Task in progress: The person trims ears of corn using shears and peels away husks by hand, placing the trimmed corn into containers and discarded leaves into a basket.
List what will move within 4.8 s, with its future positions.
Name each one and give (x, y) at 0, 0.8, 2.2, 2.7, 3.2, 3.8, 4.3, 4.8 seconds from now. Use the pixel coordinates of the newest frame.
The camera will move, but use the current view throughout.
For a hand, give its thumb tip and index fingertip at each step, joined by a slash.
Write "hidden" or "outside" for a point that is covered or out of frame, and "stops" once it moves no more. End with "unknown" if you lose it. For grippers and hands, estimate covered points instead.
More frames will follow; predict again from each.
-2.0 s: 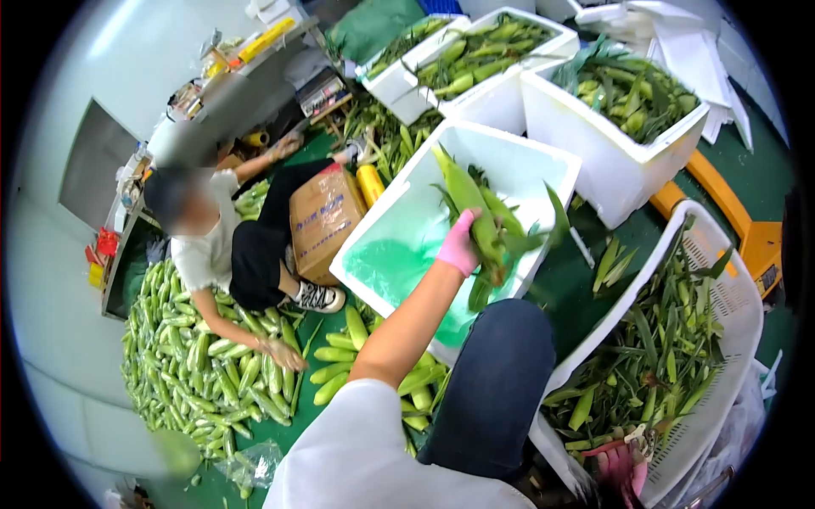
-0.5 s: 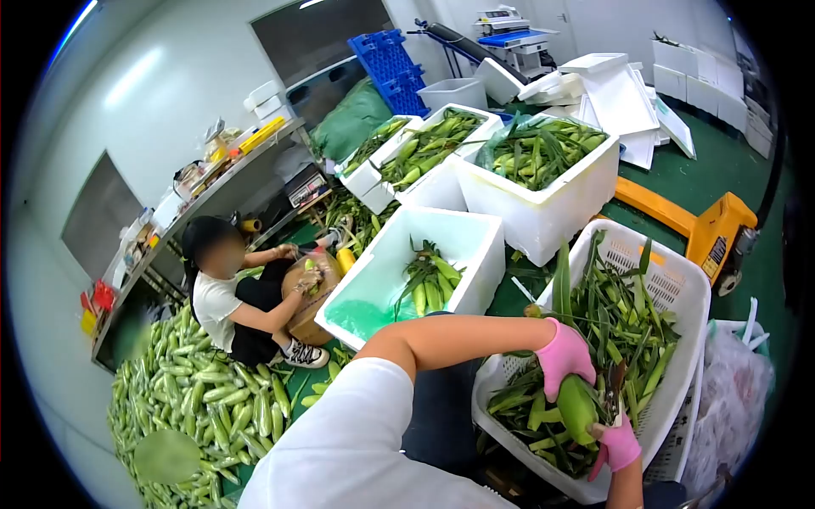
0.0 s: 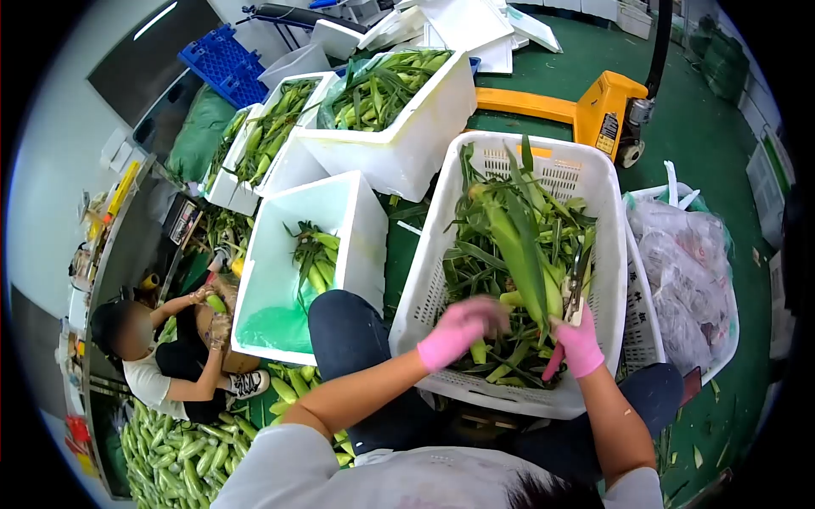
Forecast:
red-handled pruning shears: (572, 312) (543, 330) (516, 348) (484, 357) (510, 343) (554, 318) (534, 332) (547, 316)
ear of corn in green husk: (520, 258) (462, 292) (273, 380) hidden hidden hidden hidden hidden
ear of corn in green husk: hidden hidden hidden hidden (317, 255) (472, 265) (485, 301) (424, 303)
left hand: (481, 329)/(499, 321) (477, 274)/(463, 258) (279, 369)/(290, 353) (286, 277)/(291, 282) (328, 249)/(331, 252) (438, 255)/(496, 264) (488, 312)/(494, 298) (401, 272)/(440, 271)
right hand: (549, 322)/(556, 290) (531, 344)/(548, 314) (533, 331)/(513, 339) (517, 342)/(486, 347) (509, 328)/(485, 332) (515, 326)/(527, 300) (512, 346)/(522, 322) (525, 328)/(540, 302)

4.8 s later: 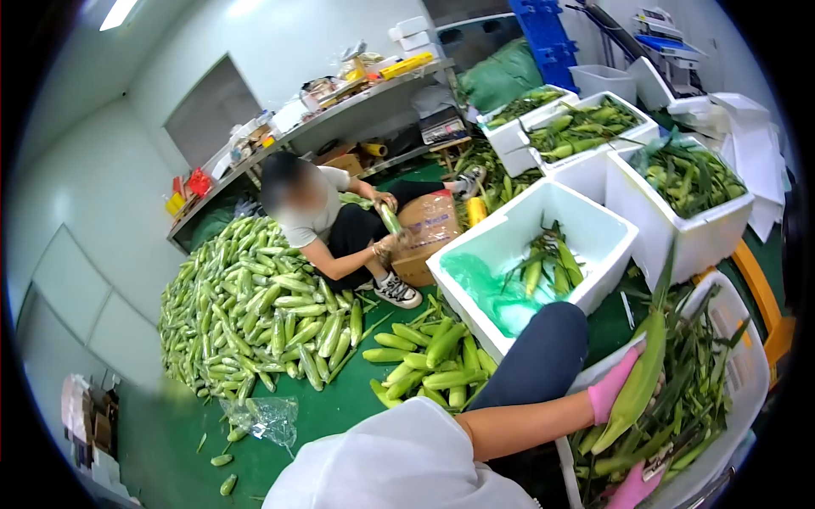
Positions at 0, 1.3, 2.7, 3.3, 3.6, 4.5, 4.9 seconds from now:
red-handled pruning shears: (656, 464) (647, 474) (647, 469) (616, 480) (667, 469) (649, 464) (630, 459)
ear of corn in green husk: (637, 382) (672, 424) (688, 405) (657, 416) (649, 401) (633, 419) (610, 384)
left hand: (648, 347)/(662, 370) (648, 439)/(677, 405) (691, 385)/(691, 377) (673, 401)/(686, 407) (659, 395)/(667, 388) (652, 396)/(651, 390) (606, 356)/(624, 362)
right hand: (640, 459)/(661, 451) (636, 471)/(663, 458) (644, 466)/(646, 451) (601, 493)/(614, 466) (654, 478)/(652, 467) (624, 486)/(639, 456) (620, 455)/(622, 445)

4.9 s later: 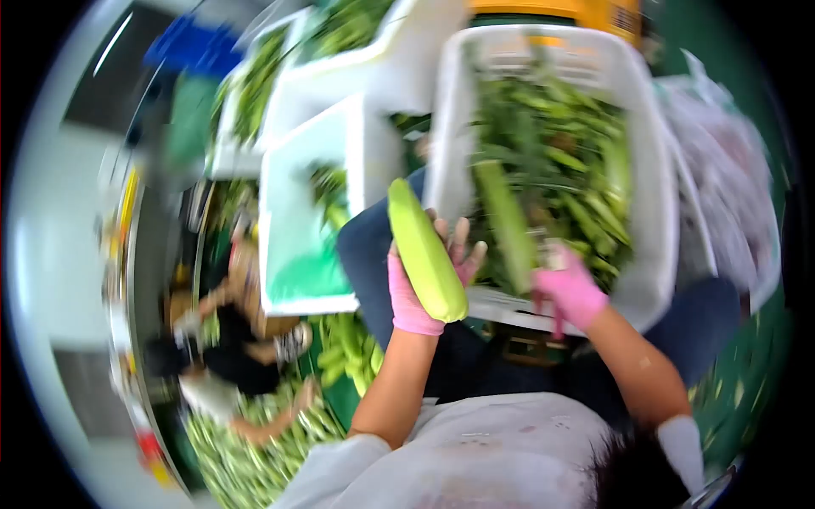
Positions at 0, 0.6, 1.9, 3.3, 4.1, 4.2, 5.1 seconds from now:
red-handled pruning shears: (551, 261) (534, 256) (586, 257) (572, 295) (603, 230) (613, 228) (620, 217)
ear of corn in green husk: (425, 252) (297, 355) hidden hidden hidden hidden hidden
ear of corn in green husk: hidden hidden (501, 237) (493, 262) (498, 194) (522, 200) (567, 234)
left hand: (389, 241)/(419, 217) (272, 307)/(268, 306) (488, 233)/(518, 213) (474, 261)/(507, 255) (486, 155)/(513, 175) (509, 176)/(515, 172) (580, 253)/(574, 214)
right hand: (533, 274)/(528, 259) (547, 237)/(527, 251) (560, 284)/(560, 231) (551, 322)/(537, 270) (581, 254)/(580, 227) (578, 240)/(592, 206) (593, 234)/(607, 194)

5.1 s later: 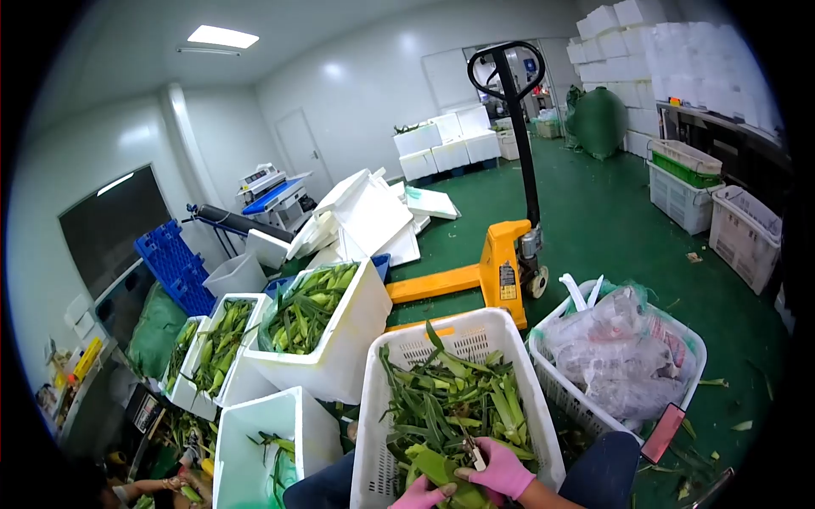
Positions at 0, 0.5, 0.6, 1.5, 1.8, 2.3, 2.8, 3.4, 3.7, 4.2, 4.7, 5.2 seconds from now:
red-handled pruning shears: (476, 458) (461, 462) (491, 443) (456, 484) (484, 466) (452, 480) (428, 508) (444, 470) (469, 476) (441, 499) (445, 488) (472, 480)
ear of corn in green husk: (446, 477) (417, 481) (385, 468) (394, 465) (387, 470) (389, 465) (384, 475) (399, 491) (387, 507) (323, 502) outside hidden
ear of corn in green husk: hidden hidden hidden hidden hidden hidden hidden hidden hidden hidden (280, 463) (299, 456)
left hand: (455, 485)/(452, 464) (417, 485)/(412, 464) (373, 472)/(375, 454) (365, 468)/(380, 461) (360, 471)/(378, 462) (364, 469)/(378, 459) (353, 453)/(379, 445) (363, 464)/(392, 461) (352, 474)/(382, 475) (296, 497)/(294, 486) outside (306, 457)/(304, 462)
right hand: (454, 474)/(467, 447) (452, 467)/(461, 448) (473, 454)/(484, 437) (444, 496)/(446, 460) (470, 474)/(466, 449) (442, 488)/(441, 462) outside (455, 464)/(431, 465) (473, 466)/(466, 464) (427, 506)/(431, 483) (454, 470)/(433, 487) (484, 470)/(472, 477)

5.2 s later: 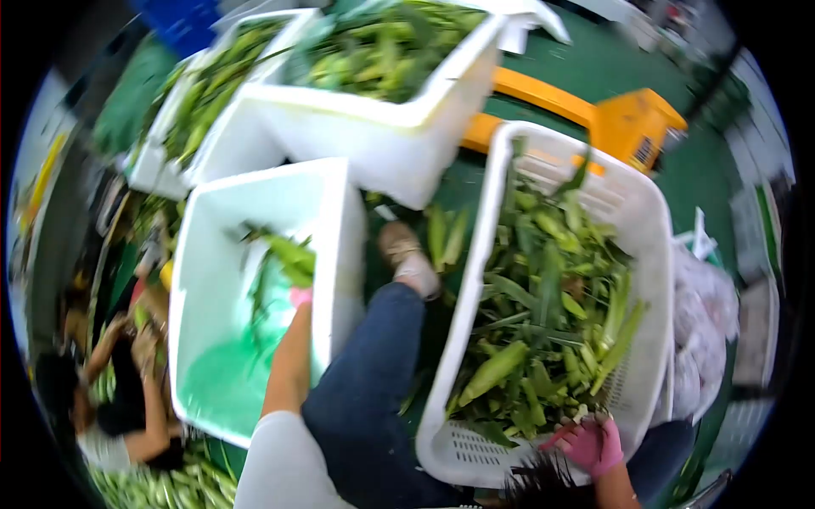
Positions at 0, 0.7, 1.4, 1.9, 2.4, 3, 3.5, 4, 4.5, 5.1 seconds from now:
red-handled pruning shears: (579, 420) (630, 440) (666, 433) (646, 424) (607, 461) (617, 471) (604, 458) (600, 439) outside (579, 412)
ear of corn in green husk: (298, 272) (353, 465) (731, 427) (614, 455) (588, 482) (617, 486) (704, 463) (629, 421) outside outside
green plastic liner bag: (229, 379) (389, 431) (603, 484) outside stops
left hand: (309, 275)/(302, 277) (332, 447)/(364, 398) (753, 402)/(741, 347) (641, 383)/(610, 357) (594, 469)/(599, 433) (601, 479)/(596, 438) (659, 469)/(644, 417) (555, 407)/(565, 374) (507, 480)/(571, 457) outside
right hand: (600, 414)/(580, 414) (620, 456)/(607, 451) (660, 455)/(670, 417) (632, 440)/(661, 401) (592, 486)/(609, 425) (603, 501)/(600, 469) (597, 484)/(583, 452) (588, 456)/(596, 422) outside (597, 401)/(577, 396)

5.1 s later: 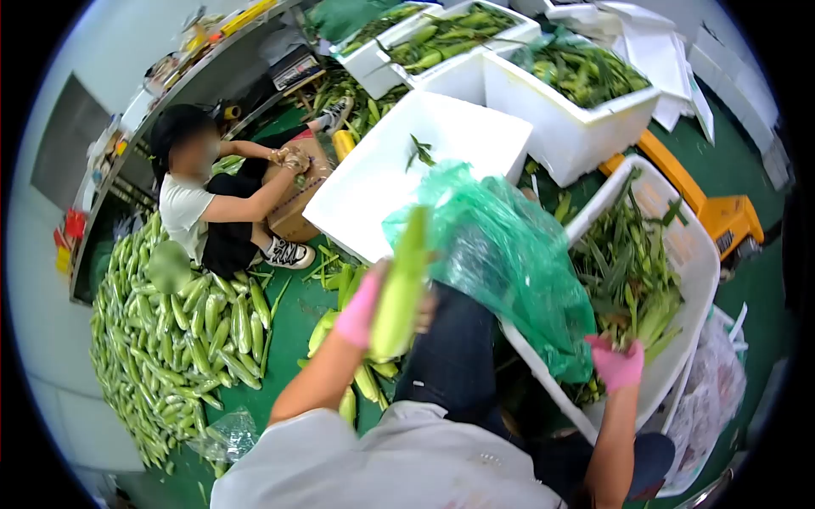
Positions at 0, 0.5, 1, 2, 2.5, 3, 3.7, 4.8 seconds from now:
red-handled pruning shears: (614, 338) (552, 265) (582, 287) (636, 331) (651, 373) (640, 371) (630, 362) (643, 365)
ear of corn in green husk: (401, 286) (326, 368) hidden hidden hidden hidden hidden hidden
ear of corn in green husk: hidden (440, 169) (440, 169) (468, 126) (677, 327) (673, 331) (636, 310) (655, 314)
green plastic liner bag: (503, 261) (471, 243) (683, 305) (646, 296) stops
left hand: (387, 262)/(428, 271) (326, 326)/(312, 315) (429, 178)/(429, 174) (462, 114)/(468, 121) (652, 338)/(655, 314) (641, 346)/(649, 310) (591, 313)/(605, 281) (602, 347)/(608, 342)
right hand: (629, 332)/(617, 325) (539, 273)/(545, 253) (748, 349)/(741, 351) (640, 328)/(627, 327) (643, 375)/(654, 361) (629, 374)/(658, 352) (618, 366)/(620, 360) (634, 360)/(641, 350)

